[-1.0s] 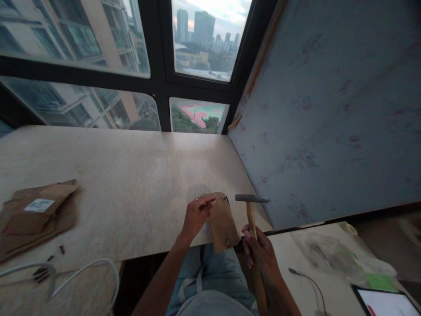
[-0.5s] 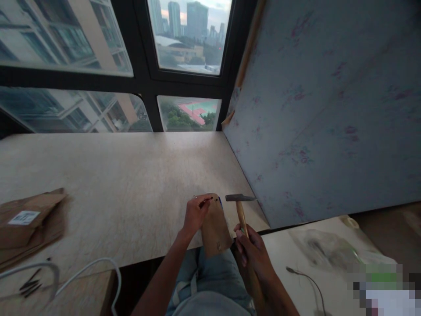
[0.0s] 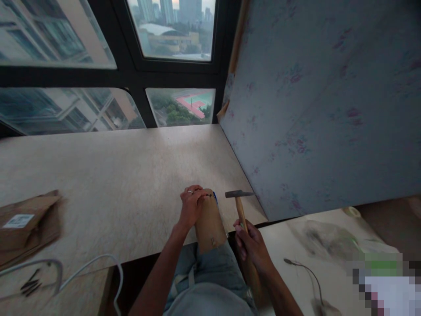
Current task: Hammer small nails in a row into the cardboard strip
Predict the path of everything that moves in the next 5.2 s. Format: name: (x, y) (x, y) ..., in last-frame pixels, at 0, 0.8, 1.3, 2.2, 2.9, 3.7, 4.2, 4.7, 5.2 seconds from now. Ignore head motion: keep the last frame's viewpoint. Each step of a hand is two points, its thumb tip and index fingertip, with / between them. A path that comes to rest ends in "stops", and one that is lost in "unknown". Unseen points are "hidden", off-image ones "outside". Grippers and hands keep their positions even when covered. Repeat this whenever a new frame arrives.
wooden-handled hammer: (245, 232) (243, 232) (242, 227) (234, 223) (233, 222) (237, 226) (246, 223) (243, 230) (240, 237)
small dark nail: (210, 195) (210, 195) (209, 197) hidden hidden (226, 186) stops
left hand: (202, 194)/(207, 194) (204, 196)/(208, 195) (205, 198)/(210, 196) (204, 199)/(210, 198) (206, 200)/(210, 198) (206, 200)/(208, 197) (218, 184)/(220, 178) (223, 196)/(221, 187) (211, 195)/(214, 196)
right hand: (237, 225)/(235, 227) (236, 226)/(233, 227) (233, 222)/(231, 224) (226, 219)/(228, 225) (225, 219)/(227, 225) (226, 219)/(230, 222) (238, 213)/(239, 218) unknown

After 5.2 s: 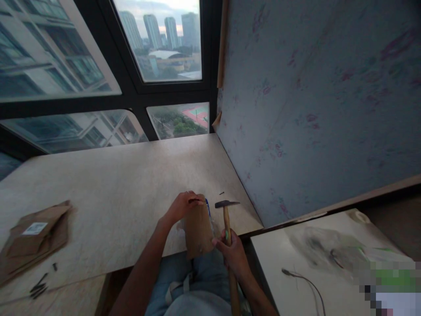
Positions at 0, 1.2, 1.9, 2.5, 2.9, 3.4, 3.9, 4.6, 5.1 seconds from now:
wooden-handled hammer: (230, 243) (249, 247) (277, 257) (261, 247) (244, 239) (221, 242) (226, 239) (229, 233) (222, 232)
brown cardboard strip: (198, 227) (209, 231) (232, 230) (218, 230) (203, 226) (191, 229) (197, 233) (196, 225) (193, 228)
small blue plastic container: (207, 206) (207, 206) (192, 212) (169, 214) stops
left hand: (201, 202)/(205, 203) (181, 223)/(181, 222) (180, 215)/(178, 218) (169, 220)/(163, 230) unknown
right hand: (214, 239)/(223, 240) (234, 239)/(242, 238) (257, 244)/(267, 243) (243, 238)/(253, 234) (229, 234)/(237, 232) (212, 235)/(218, 235) (217, 231)/(222, 234) (215, 232)/(221, 229) (208, 229)/(218, 227)

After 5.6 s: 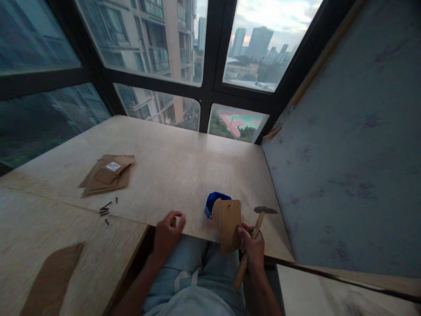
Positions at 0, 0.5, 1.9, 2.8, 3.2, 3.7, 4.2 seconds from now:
wooden-handled hammer: (252, 239) (254, 244) (253, 233) (250, 216) (241, 213) (242, 214) (243, 215)
brown cardboard strip: (230, 225) (229, 225) (225, 214) (220, 215) stops
left hand: (183, 217)/(180, 219) (222, 231)/(216, 242) (216, 218)/(209, 228) (213, 218)/(207, 230) (210, 219)/(202, 232) (202, 204)/(205, 202) (223, 201)/(227, 196)
right hand: (240, 226)/(248, 230) (241, 228)/(249, 232) (244, 216)/(249, 223) (237, 208)/(245, 209) (229, 210)/(235, 208) (232, 211)/(236, 208) (233, 212)/(238, 209)

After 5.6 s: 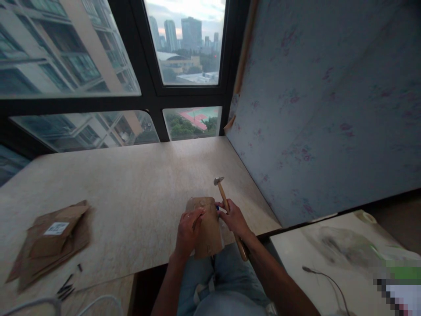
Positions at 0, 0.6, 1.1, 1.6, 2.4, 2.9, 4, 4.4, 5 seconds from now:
wooden-handled hammer: (228, 211) (225, 200) (226, 198) (230, 201) (231, 193) hidden (237, 207) (238, 219) (236, 223)
brown cardboard strip: (207, 226) (207, 224) (210, 221) (208, 222) (210, 218) (213, 220) (214, 225) stops
left hand: (201, 216)/(205, 211) (200, 222)/(203, 217) (205, 218)/(207, 214) (205, 211)/(208, 205) (204, 211)/(205, 207) (201, 206)/(200, 202) (213, 201)/(218, 197) (214, 201)/(218, 197) (212, 203)/(221, 200)
right hand: (219, 212)/(220, 206) (214, 199)/(219, 196) (215, 196)/(222, 193) (217, 199)/(223, 196) (218, 189)/(221, 188) unknown

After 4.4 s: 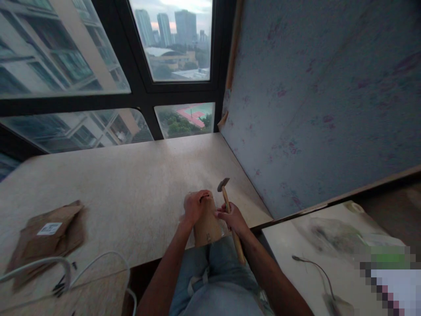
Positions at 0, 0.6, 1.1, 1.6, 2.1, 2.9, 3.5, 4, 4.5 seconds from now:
wooden-handled hammer: (230, 213) (227, 217) (229, 216) (230, 217) (240, 213) (234, 219) (237, 224) (232, 225) (224, 235)
brown cardboard strip: (206, 220) (206, 220) (206, 220) (206, 220) (206, 221) (207, 221) (204, 222) (193, 230) (196, 225)
small dark nail: (206, 197) (207, 197) (208, 197) (208, 197) (209, 197) (210, 199) (210, 200) (197, 207) (199, 205)
left hand: (206, 197)/(210, 193) (204, 199)/(213, 196) (208, 198)/(211, 193) (207, 196)/(212, 194) (208, 198)/(210, 191) (209, 198)/(209, 189) (205, 199)/(204, 186) (175, 203)/(174, 198) (178, 200)/(179, 197)
right hand: (216, 212)/(224, 208) (214, 215)/(221, 211) (215, 216)/(222, 210) (217, 217)/(222, 212) (233, 203)/(231, 211) (224, 212)/(228, 221) (229, 215)/(232, 224) (223, 220)/(226, 224) (211, 234)/(217, 230)

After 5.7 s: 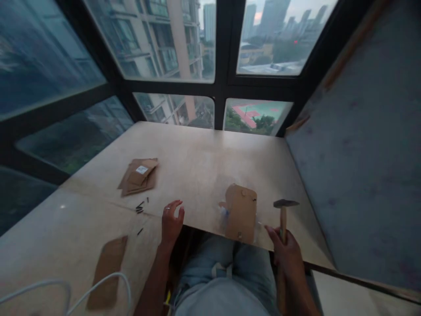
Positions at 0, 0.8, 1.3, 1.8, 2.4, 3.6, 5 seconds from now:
wooden-handled hammer: (284, 241) (289, 247) (294, 253) (285, 255) (289, 254) (283, 248) (282, 231)
small dark nail: (139, 232) (138, 230) (185, 196) (245, 194) (250, 194) stops
left hand: (180, 208)/(182, 204) (136, 232)/(139, 233) (184, 198)/(184, 196) (243, 196)/(249, 190) (248, 194)/(252, 189) stops
right hand: (267, 226)/(273, 234) (273, 237)/(273, 237) (281, 235)/(279, 237) (272, 236)/(276, 243) (277, 235)/(280, 242) (272, 231)/(274, 238) (275, 221)/(271, 229)

